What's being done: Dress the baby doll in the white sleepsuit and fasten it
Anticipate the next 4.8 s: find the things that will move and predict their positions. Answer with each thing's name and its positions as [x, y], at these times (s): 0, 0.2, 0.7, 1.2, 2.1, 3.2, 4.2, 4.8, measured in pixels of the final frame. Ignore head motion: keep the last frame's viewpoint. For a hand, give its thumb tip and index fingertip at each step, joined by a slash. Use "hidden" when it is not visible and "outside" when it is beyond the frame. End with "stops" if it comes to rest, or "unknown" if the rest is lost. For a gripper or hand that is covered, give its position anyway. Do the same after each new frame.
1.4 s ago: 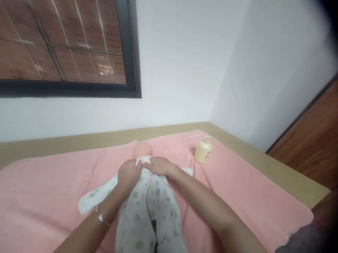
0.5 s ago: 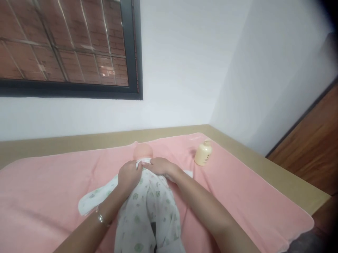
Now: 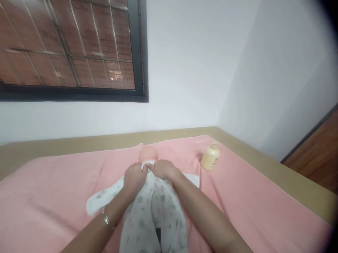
right hand: [146, 164]/[155, 173] [146, 163]/[154, 173] [150, 163]/[155, 170] [149, 163]/[155, 172] [153, 164]/[156, 172] [154, 168]/[156, 172] [152, 163]/[157, 170] [152, 162]/[156, 170]

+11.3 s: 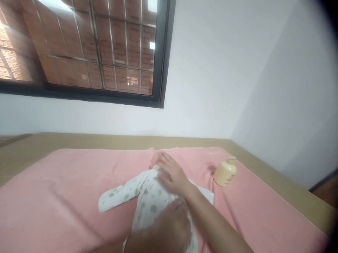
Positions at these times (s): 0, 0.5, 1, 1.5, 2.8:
baby doll in white patterned sleepsuit: [161, 200] [162, 201] [161, 200] [161, 201] [172, 191]
left hand: [189, 224]/[191, 219] [191, 228]/[196, 221] [193, 228]/[198, 221] [193, 230]/[199, 220] [200, 180]/[199, 172]
right hand: [160, 176]/[155, 165] [153, 184]/[149, 168] [155, 182]/[150, 172] [158, 178]/[154, 165] [179, 175]/[175, 172]

